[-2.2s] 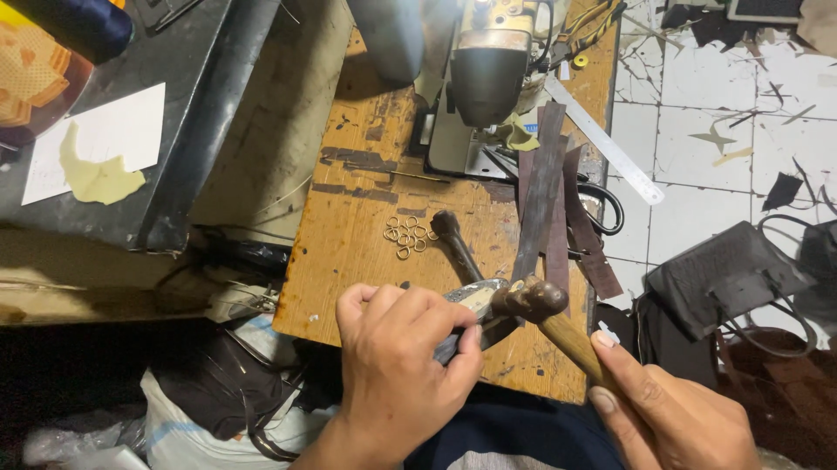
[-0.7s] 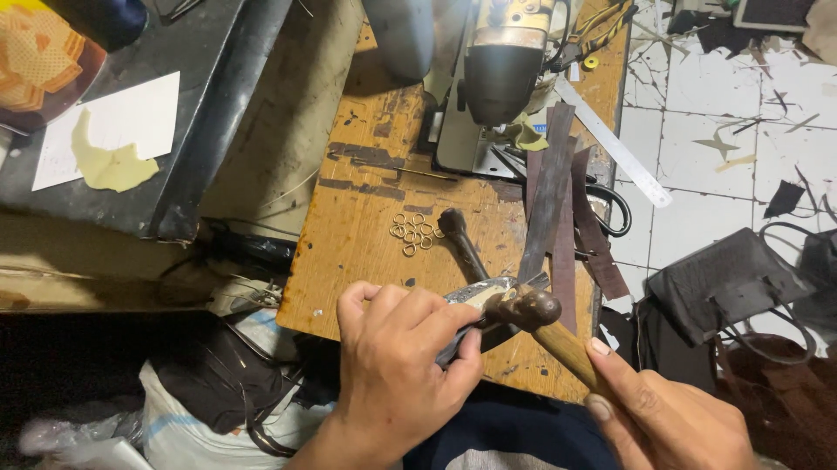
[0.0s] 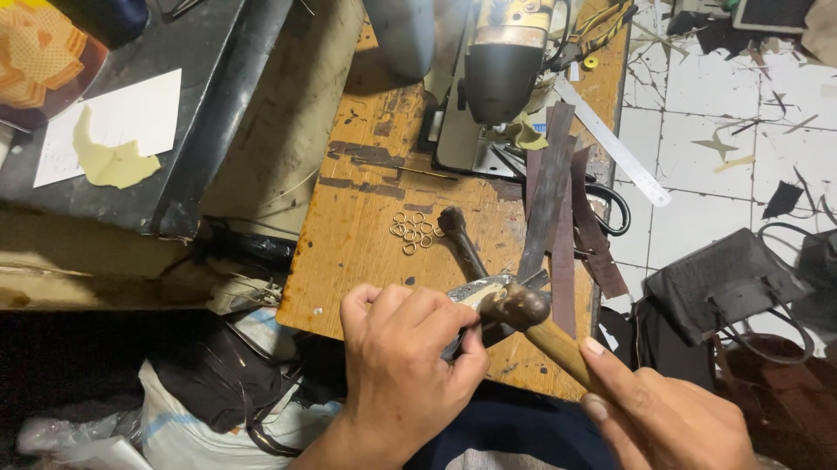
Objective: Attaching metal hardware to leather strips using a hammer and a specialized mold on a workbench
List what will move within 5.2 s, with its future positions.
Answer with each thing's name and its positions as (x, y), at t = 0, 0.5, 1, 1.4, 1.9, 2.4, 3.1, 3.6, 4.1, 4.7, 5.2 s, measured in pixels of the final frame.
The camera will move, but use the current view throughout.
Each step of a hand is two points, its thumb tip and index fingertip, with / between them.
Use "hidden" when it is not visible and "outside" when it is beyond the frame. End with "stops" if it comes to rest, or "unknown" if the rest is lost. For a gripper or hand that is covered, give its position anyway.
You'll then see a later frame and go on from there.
wooden-handled ball-peen hammer: (547, 336) (553, 333) (568, 326) (565, 326) (564, 325) (552, 334) (555, 332) (552, 339) (546, 340) (565, 327) (564, 327)
folded dark leather strip: (493, 334) (495, 333) (509, 324) (504, 327) (505, 328) (501, 330) (495, 334) (495, 332) (493, 334) (504, 324) (506, 324)
left hand: (470, 327)/(470, 330) (472, 327)/(470, 330) (489, 317)/(488, 316) (486, 324)/(478, 319) (477, 317)/(476, 328) (479, 322)/(475, 328) (472, 327)/(470, 332) (466, 323)/(467, 334) (468, 326)/(466, 334) (498, 335)/(482, 315) (480, 317)/(476, 330)
right hand: (591, 391)/(592, 344) (599, 391)/(600, 342) (610, 386)/(615, 335) (605, 388)/(610, 336) (610, 386)/(612, 335) (597, 393)/(596, 344) (596, 391)/(598, 339) (594, 393)/(595, 348) (591, 395)/(591, 345) (606, 393)/(611, 340) (605, 389)/(611, 337)

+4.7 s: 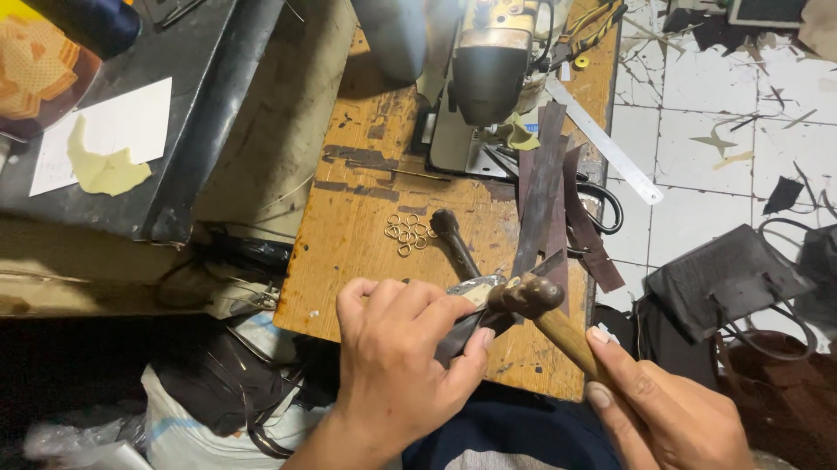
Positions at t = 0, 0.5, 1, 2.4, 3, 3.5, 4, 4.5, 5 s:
left hand: (487, 334)/(471, 314) (468, 316)/(465, 329) (469, 321)/(465, 329) (472, 327)/(465, 331) (484, 317)/(482, 319) (474, 323)/(472, 329) stops

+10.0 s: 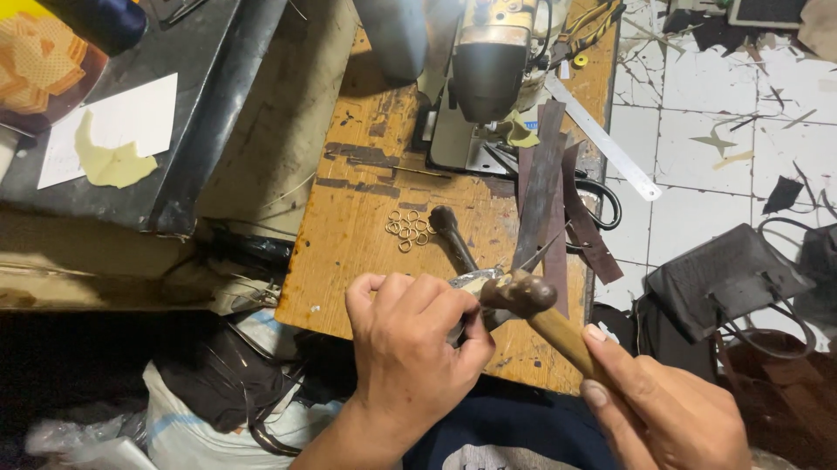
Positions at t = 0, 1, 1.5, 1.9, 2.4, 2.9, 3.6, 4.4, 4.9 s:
wooden-handled ball-peen hammer: (551, 325) (551, 314) (550, 317) (541, 319) (553, 302) (555, 315) (552, 312) (548, 320) (560, 306)
right hand: (591, 383)/(594, 334) (586, 379)/(591, 321) (588, 378)/(591, 325) (584, 379)/(582, 327) (591, 370)/(601, 311) (592, 380)/(598, 320) (587, 375)/(593, 318) (589, 380)/(589, 327) (598, 374)/(603, 313)

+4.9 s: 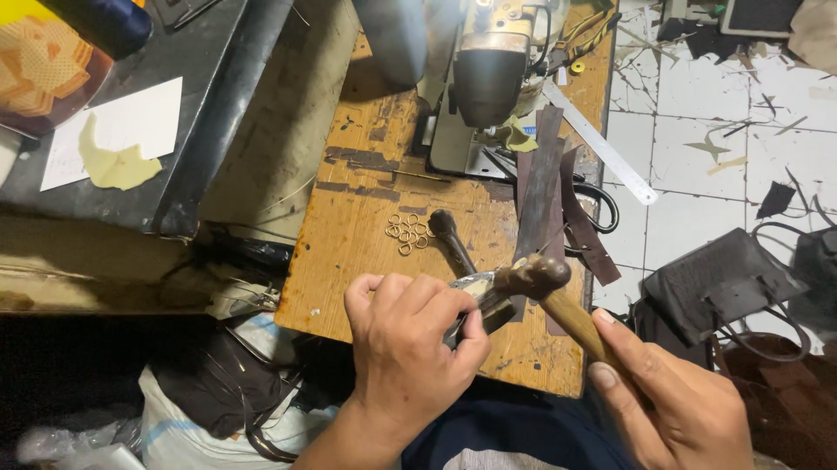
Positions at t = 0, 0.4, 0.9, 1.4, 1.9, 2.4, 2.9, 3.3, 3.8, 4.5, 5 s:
wooden-handled ball-peen hammer: (561, 307) (556, 313) (555, 313) (552, 312) (544, 323) (549, 310) (549, 316) (549, 316) (538, 324) (551, 313) (548, 317)
left hand: (472, 313)/(470, 315) (478, 307)/(480, 304) (469, 310)/(465, 316) (464, 304)/(454, 326) (461, 305)/(455, 323) (462, 308)/(459, 321) (477, 309)/(471, 307) (467, 313)/(465, 318) stops
right hand: (599, 373)/(603, 313) (595, 378)/(598, 320) (591, 377)/(595, 317) (590, 375)/(593, 317) (585, 383)/(586, 331) (588, 376)/(594, 314) (584, 381)/(590, 322) (585, 382)/(591, 321) (582, 381)/(582, 323) (590, 380)/(596, 319) (585, 382)/(588, 325)

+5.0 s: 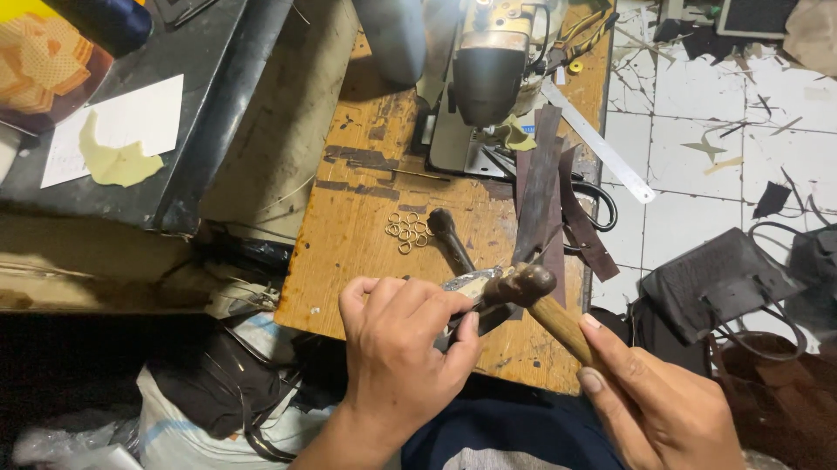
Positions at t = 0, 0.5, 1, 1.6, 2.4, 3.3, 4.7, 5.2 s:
wooden-handled ball-peen hammer: (549, 313) (549, 314) (540, 322) (537, 320) (545, 312) (536, 321) (518, 333) (515, 332)
folded dark leather strip: (490, 315) (491, 314) (488, 318) (481, 322) (480, 315) (479, 321) stops
left hand: (471, 315)/(466, 313) (470, 316)/(467, 311) (470, 317)/(464, 312) (459, 320)/(453, 318) (458, 319)/(450, 323) (456, 323)/(451, 321) (450, 327)/(441, 323) (504, 364)/(481, 327)
right hand: (586, 378)/(589, 321) (587, 377)/(589, 318) (581, 382)/(582, 330) (576, 382)/(576, 324) (584, 375)/(588, 320) (572, 383)/(573, 324) (560, 391)/(557, 338) (558, 387)/(550, 333)

